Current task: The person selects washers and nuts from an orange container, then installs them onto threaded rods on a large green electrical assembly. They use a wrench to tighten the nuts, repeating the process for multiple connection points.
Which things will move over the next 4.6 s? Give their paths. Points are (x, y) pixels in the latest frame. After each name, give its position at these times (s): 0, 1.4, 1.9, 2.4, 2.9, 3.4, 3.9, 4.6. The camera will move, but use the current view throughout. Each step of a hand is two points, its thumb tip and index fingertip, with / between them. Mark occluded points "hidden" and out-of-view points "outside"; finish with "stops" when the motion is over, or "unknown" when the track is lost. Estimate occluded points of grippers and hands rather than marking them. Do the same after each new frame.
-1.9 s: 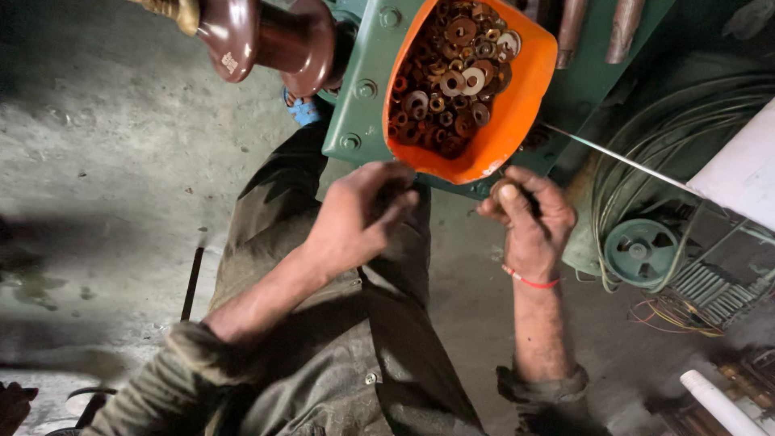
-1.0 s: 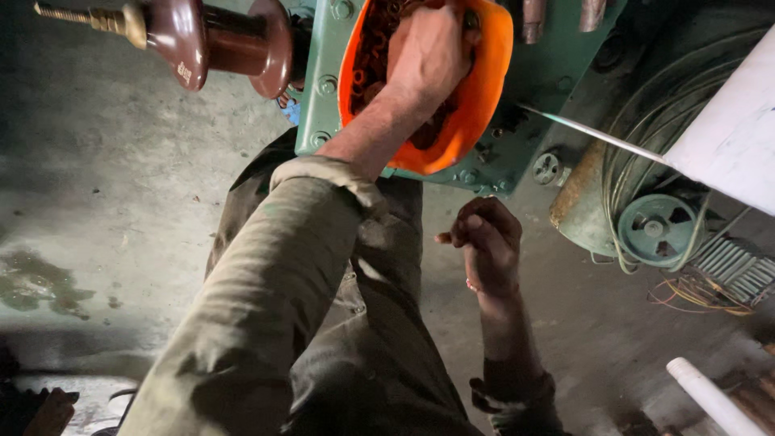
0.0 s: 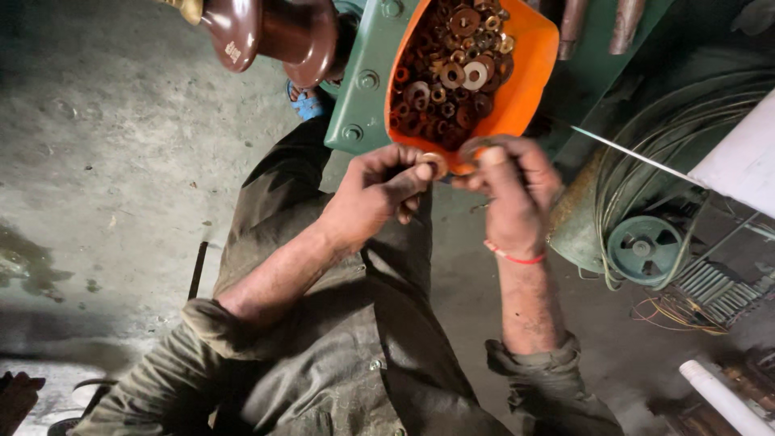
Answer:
large silver flat washer: hidden hidden (449, 187) (443, 190) (472, 180) (481, 221) hidden hidden
copper flat washer: (432, 166) hidden hidden hidden (432, 185) hidden hidden hidden
left hand: (429, 168)/(436, 170) (442, 78)/(443, 74) (446, 198)/(436, 195) (427, 198)/(417, 171) (422, 193)/(427, 171) (416, 185)/(420, 191) (373, 197)/(398, 195) (343, 204)/(347, 218)
right hand: (497, 153)/(487, 148) (532, 230)/(502, 236) (497, 217)/(490, 213) (461, 194)/(447, 185) (480, 183)/(478, 165) (510, 201)/(481, 209) (415, 222)/(414, 204) (449, 100)/(454, 72)

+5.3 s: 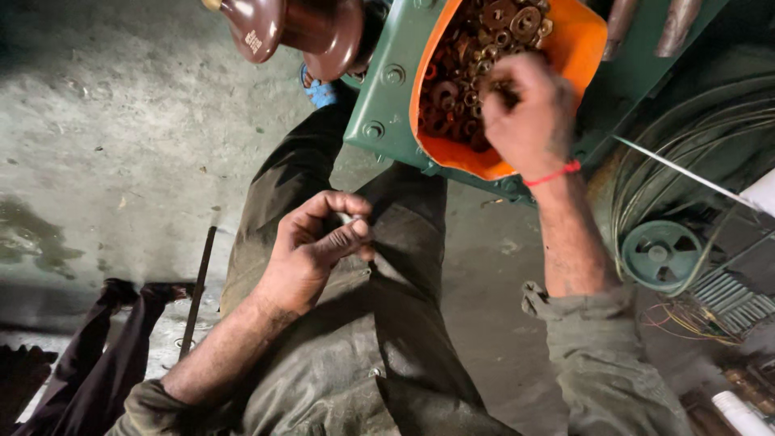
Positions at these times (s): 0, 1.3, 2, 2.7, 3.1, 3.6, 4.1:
left hand: (361, 227)/(363, 216) (326, 221)/(332, 246) (324, 216)/(330, 240) (326, 208)/(334, 232) (314, 207)/(322, 232) (329, 199)/(333, 226) (321, 201)/(331, 225)
right hand: (496, 90)/(498, 79) (455, 69)/(462, 39) (479, 66)/(479, 47) (442, 82)/(451, 55) (443, 79)/(461, 45) (540, 75)/(526, 64) (479, 40)/(480, 26)

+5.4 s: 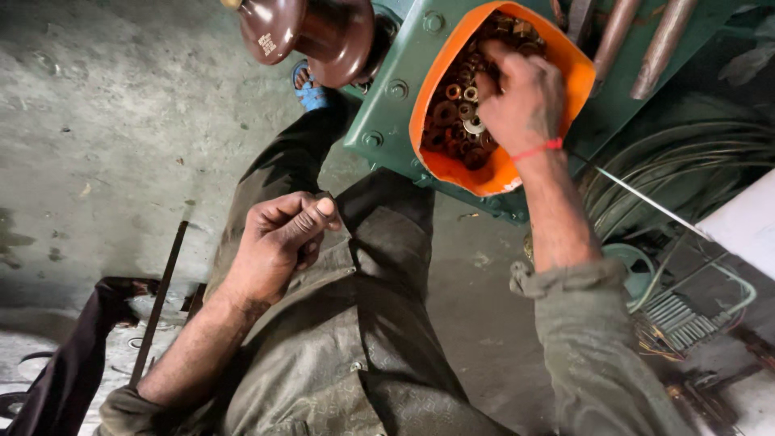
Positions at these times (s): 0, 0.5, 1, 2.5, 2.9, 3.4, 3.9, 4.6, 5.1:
left hand: (323, 206)/(327, 229) (326, 205)/(330, 230) (330, 204)/(335, 231) (339, 205)/(341, 230) (332, 208)/(335, 233) (322, 208)/(328, 230) (318, 206)/(323, 230) (303, 199)/(311, 224) (309, 200)/(310, 227)
right hand: (482, 82)/(490, 56) (494, 87)/(499, 88) (476, 60)/(484, 41) (523, 137)/(529, 126) (491, 50)/(490, 24) (485, 67)/(497, 49) (497, 74)/(500, 59) (532, 82)/(531, 74) (481, 85)/(485, 66)

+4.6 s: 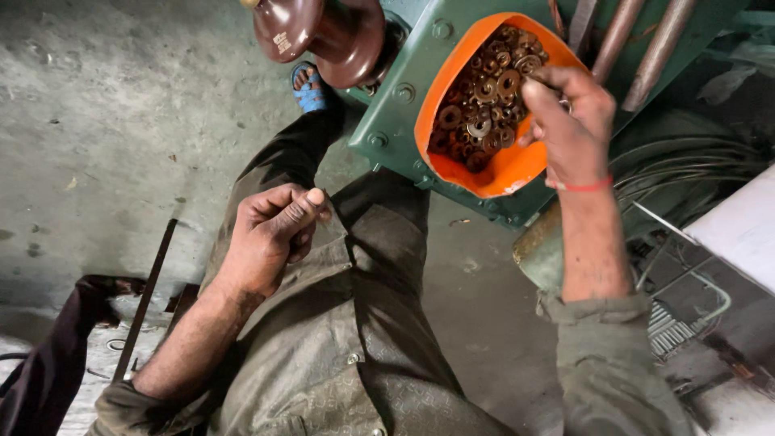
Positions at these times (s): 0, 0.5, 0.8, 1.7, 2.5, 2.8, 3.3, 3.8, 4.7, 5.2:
handful of brass nuts: hidden hidden hidden hidden hidden hidden (512, 168) (541, 146) hidden hidden
left hand: (314, 192)/(320, 217) (319, 193)/(319, 220) (314, 194)/(317, 218) (322, 192)/(323, 216) (321, 193)/(323, 219) (312, 197)/(315, 222) (328, 197)/(328, 221) (322, 201)/(324, 222) (325, 206)/(328, 228) (328, 205)/(329, 228)
right hand: (535, 89)/(532, 82) (484, 91)/(487, 72) (484, 93)/(480, 77) (502, 116)/(492, 117) (446, 130)/(435, 113) (473, 128)/(466, 122) (528, 161)/(511, 150) (565, 109)/(544, 102) (464, 121)/(455, 98) (480, 116)/(467, 82)

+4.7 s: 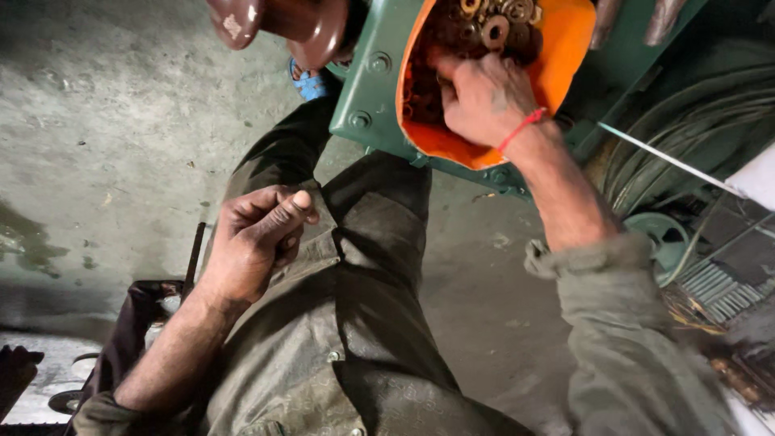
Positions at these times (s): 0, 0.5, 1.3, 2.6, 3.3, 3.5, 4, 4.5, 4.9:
left hand: (298, 199)/(306, 223) (302, 198)/(307, 222) (300, 195)/(303, 220) (308, 185)/(312, 211) (299, 181)/(306, 209) (296, 182)/(303, 209) (302, 178)/(306, 206) (292, 176)/(301, 187) (322, 170)/(340, 167)
right hand: (450, 89)/(438, 64) (467, 80)/(448, 43) (435, 82)/(440, 52) (474, 22)/outside (451, 28)/(457, 2) (447, 17)/outside (443, 49)/(441, 42) (423, 63)/(417, 46) (541, 146)/(509, 132)

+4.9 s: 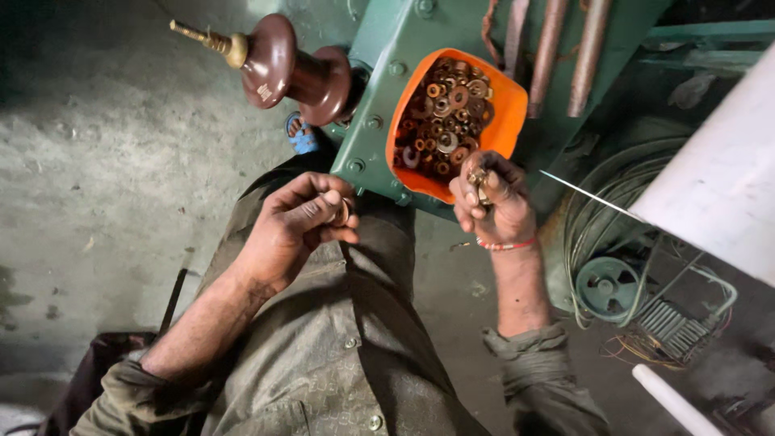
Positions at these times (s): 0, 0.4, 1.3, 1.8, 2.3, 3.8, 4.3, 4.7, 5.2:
large silver flat washer: hidden (350, 200) (410, 233) (468, 265) (280, 296) (178, 346) (176, 357) (179, 350) (149, 378)
copper flat washer: (339, 213) (363, 208) hidden hidden hidden (172, 329) (172, 344) (159, 353) (145, 363)
handful of brass nuts: (481, 185) (496, 187) (503, 293) (470, 341) (269, 376) (177, 382) (177, 390) (176, 379) (145, 408)
left hand: (332, 194)/(344, 193) (357, 206)/(368, 186) (378, 276)/(428, 205) (391, 262)/(480, 194) (200, 277)/(258, 233) (73, 330)/(143, 269) (60, 345)/(152, 268) (66, 336)/(162, 266) (44, 347)/(127, 304)
right hand: (493, 177)/(469, 168) (516, 166)/(499, 166) (550, 251)/(497, 222) (472, 394)/(507, 333) outside/(302, 372) outside/(259, 401) (230, 384)/(195, 374) (185, 415)/(131, 403) outside

